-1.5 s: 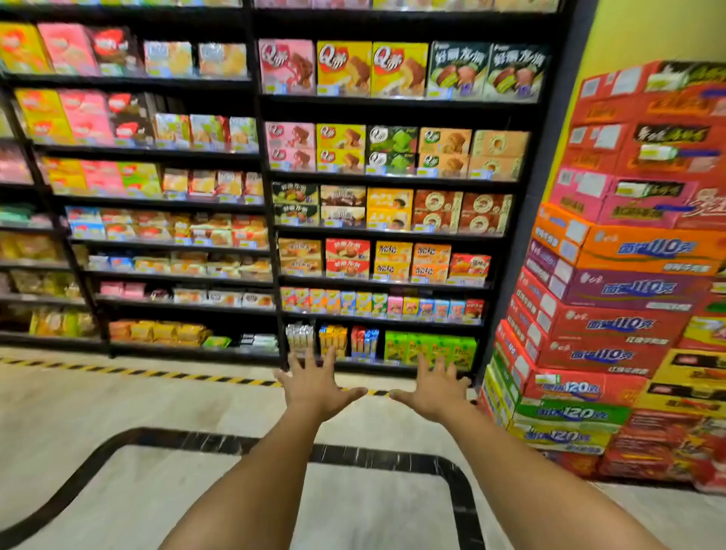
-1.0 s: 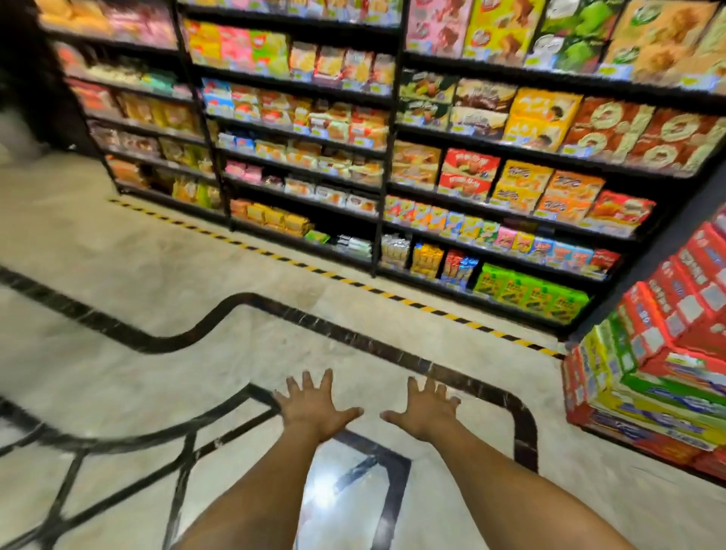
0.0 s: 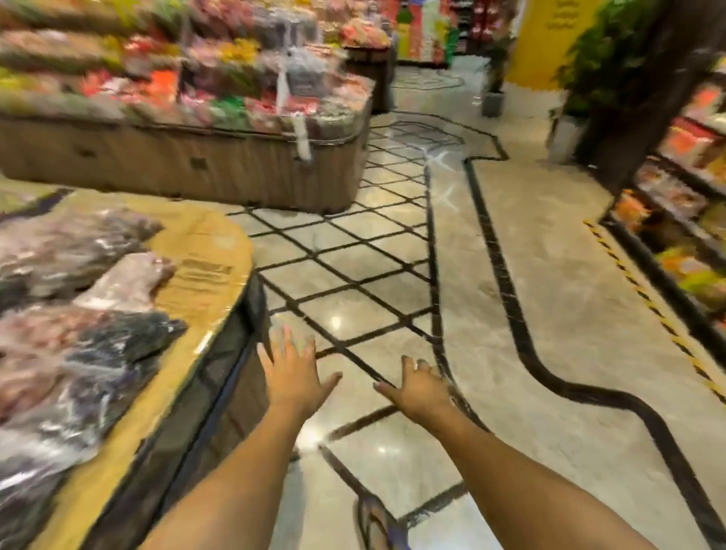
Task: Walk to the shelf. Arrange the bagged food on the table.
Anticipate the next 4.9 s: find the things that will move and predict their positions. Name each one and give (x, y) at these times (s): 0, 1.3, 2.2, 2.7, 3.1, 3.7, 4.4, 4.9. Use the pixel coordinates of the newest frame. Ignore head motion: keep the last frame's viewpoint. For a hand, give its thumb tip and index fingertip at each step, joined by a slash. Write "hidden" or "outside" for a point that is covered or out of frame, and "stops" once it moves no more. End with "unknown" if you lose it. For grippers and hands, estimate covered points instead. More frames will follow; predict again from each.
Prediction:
clear bag of pale pink dried fruit: hidden outside outside outside outside (147, 241) (163, 262) (163, 262)
clear bag of pale pink dried fruit: hidden (44, 226) (44, 226) (44, 226) (44, 226) (44, 226) (20, 230) (33, 204)
left hand: (342, 369)/(308, 330) (91, 306)/(13, 292) (37, 272)/outside (92, 260)/(24, 270) (96, 265)/(37, 282) (66, 198)/(4, 204) (118, 264)/(83, 287) (86, 245)/(36, 259)
right hand: (376, 382)/(405, 359) (140, 286)/(121, 245) (116, 292)/(79, 286) (20, 257)/(18, 239) (17, 252)/(19, 241) (128, 222)/(134, 233) (56, 242)/(14, 216) (62, 216)/(41, 198)

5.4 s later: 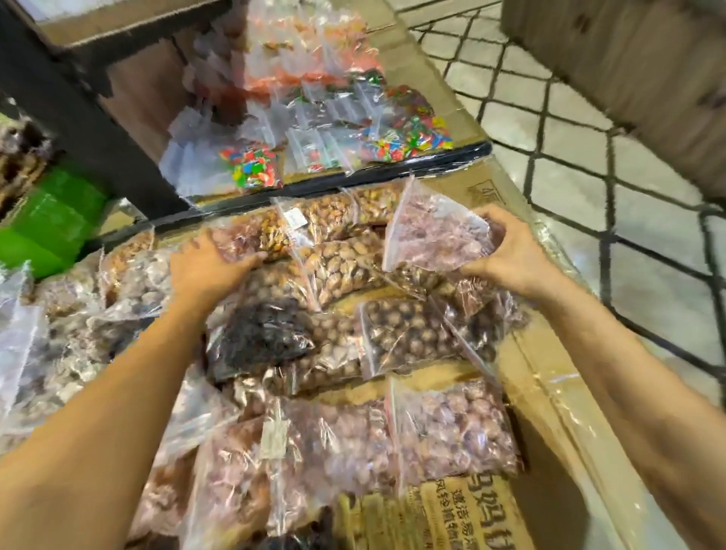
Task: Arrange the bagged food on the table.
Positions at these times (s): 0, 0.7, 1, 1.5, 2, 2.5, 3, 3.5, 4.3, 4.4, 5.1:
clear bag of pale pink dried fruit: (437, 232) (459, 345) (517, 404) (562, 386) (523, 403) (587, 429) stops
clear bag of reddish dried fruit: (235, 240) (232, 245) (211, 246) (363, 334) (444, 473) (526, 418) (549, 321) (547, 383) (575, 399) (579, 396) (552, 394)
left hand: (265, 252)/(203, 230) (256, 242)/(208, 220) (227, 233)/(177, 195) (404, 296)/(334, 274) (450, 420)/(397, 435) (479, 400)/(527, 381) (546, 482)/(552, 469) (587, 507)/(588, 516) (539, 442)/(500, 482) (535, 447)/(497, 487) (263, 457)/(189, 489)
right hand: (448, 276)/(458, 229) (465, 396)/(484, 345) (514, 459)/(538, 405) (591, 418)/(573, 366) (580, 444)/(530, 370) (576, 476)/(545, 390) (564, 281)/(505, 285) (609, 407)/(503, 336) (614, 414)/(506, 336) (605, 399)/(504, 334) (268, 383)/(257, 293)

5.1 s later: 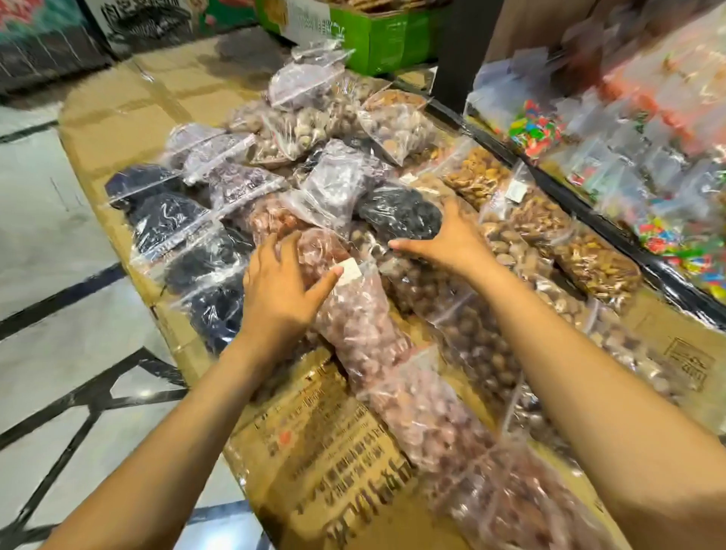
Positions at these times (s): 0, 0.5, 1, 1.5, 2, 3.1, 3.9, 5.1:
clear bag of black dried fruit: (399, 212) (404, 214) (456, 230) (453, 230) (452, 232) (439, 237) (283, 387) (283, 411)
clear bag of black dried fruit: (357, 153) (357, 153) (357, 153) (374, 145) (377, 150) (354, 89) (163, 182) (35, 202)
left hand: (340, 264)/(295, 230) (309, 248)/(273, 212) (340, 199)/(311, 159) (388, 155)/(362, 154) (394, 166)/(375, 164) (379, 94)/(358, 74) (134, 74)/(151, 119) outside/(25, 152)
right hand: (386, 240)/(440, 196) (381, 237)/(435, 208) (437, 246)/(485, 236) (422, 230)/(450, 222) (418, 234)/(450, 225) (401, 247)/(442, 237) (222, 424)/(312, 383) outside/(9, 209)

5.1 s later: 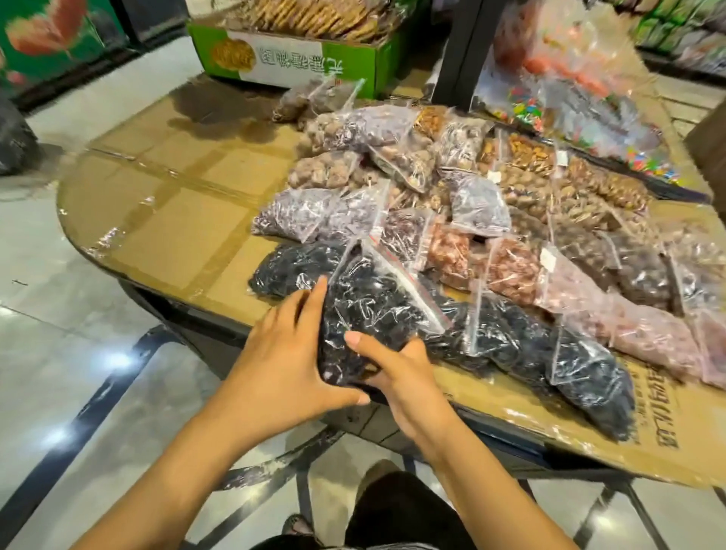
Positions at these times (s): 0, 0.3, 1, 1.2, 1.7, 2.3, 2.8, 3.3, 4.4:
clear bag of black dried fruit: (372, 312) (327, 268) (283, 256) (273, 261) (259, 260) (259, 252) stops
clear bag of purple-grey dried plums: (377, 126) (377, 126) (377, 126) (377, 126) (377, 126) (388, 124) (384, 131) (362, 141) (248, 207)
clear bag of purple-grey dried plums: (480, 206) (480, 206) (480, 206) (480, 206) (480, 206) (478, 204) (470, 211) (472, 206) (334, 153)
left hand: (376, 404)/(327, 270) (332, 308)/(312, 226) (267, 265)/(292, 212) (241, 259)/(282, 214) (246, 230)/(277, 197) (390, 124)/(391, 77) (408, 130)/(374, 118) (391, 135)/(372, 126) (236, 195)/(273, 179)
right hand: (343, 346)/(367, 328) (354, 271)/(369, 264) (362, 274)/(408, 259) (357, 271)/(405, 261) (352, 265)/(405, 263) (477, 203)/(525, 213) (469, 201)/(502, 230) (470, 191)/(500, 221) (311, 151)/(351, 161)

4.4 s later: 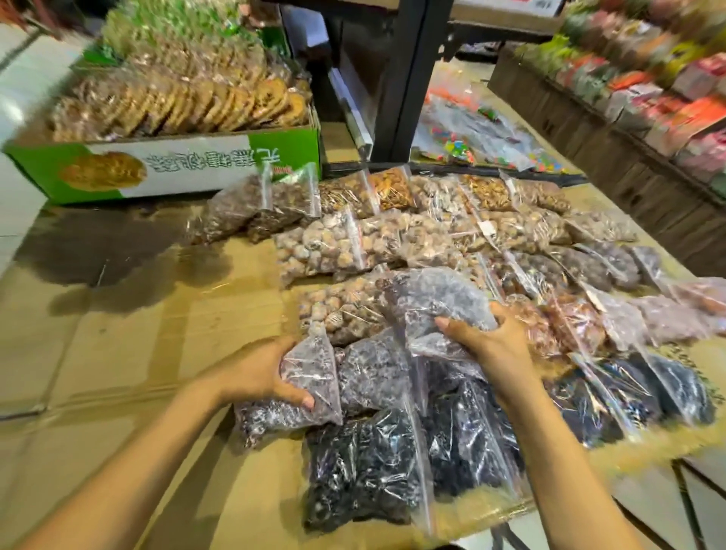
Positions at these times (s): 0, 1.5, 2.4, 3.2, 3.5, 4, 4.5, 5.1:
clear bag of purple-grey dried plums: (440, 308) (238, 397) (236, 386) stops
clear bag of round beige dried fruit: (431, 246) (431, 246) (430, 245) (397, 239) (373, 244) (309, 261) (291, 306) (287, 305)
clear bag of round beige dried fruit: (438, 197) (438, 197) (438, 197) (438, 197) (437, 207) (439, 205) (435, 177) (336, 267)
left hand: (320, 405)/(314, 341) (253, 389)/(222, 372) (405, 270)/(364, 249) (394, 210)/(397, 231) (361, 221)/(360, 238) (286, 238)/(287, 259) (271, 278)/(267, 302) (314, 260)/(300, 245)
right hand: (432, 325)/(454, 307) (371, 373)/(394, 321) (425, 233)/(440, 260) (419, 211)/(423, 189) (452, 219)/(467, 237) (464, 222)/(464, 221) (481, 132)/(480, 150) (366, 189)/(366, 204)

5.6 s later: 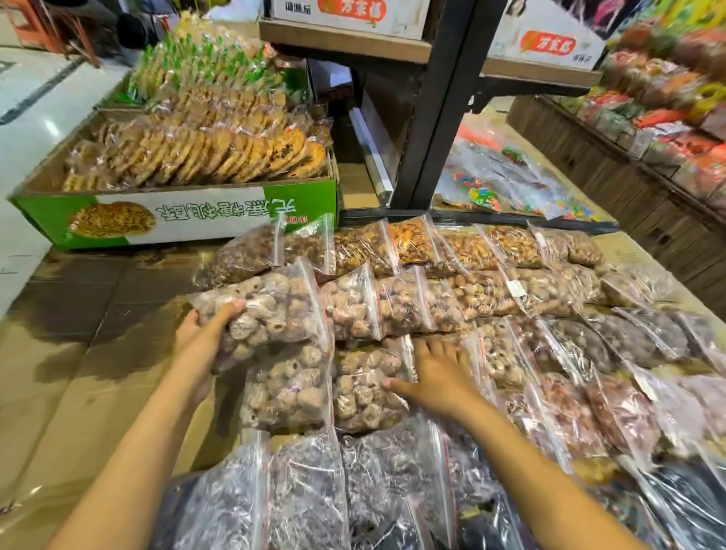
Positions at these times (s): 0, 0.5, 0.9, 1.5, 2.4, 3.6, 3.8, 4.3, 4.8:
clear bag of reddish dried fruit: outside outside outside outside (718, 375) (691, 376) (689, 375) (721, 368) (700, 374)
clear bag of round beige dried fruit: (267, 312) (261, 314) (244, 298) (244, 298) hidden hidden hidden hidden hidden
left hand: (247, 301)/(234, 308) (248, 308)/(231, 306) (418, 360)/(382, 314) (652, 421)/(600, 360) outside/(714, 362) outside outside outside outside
right hand: (382, 379)/(412, 337) (395, 375)/(422, 335) (564, 425)/(597, 406) (725, 441)/outside outside outside outside outside outside

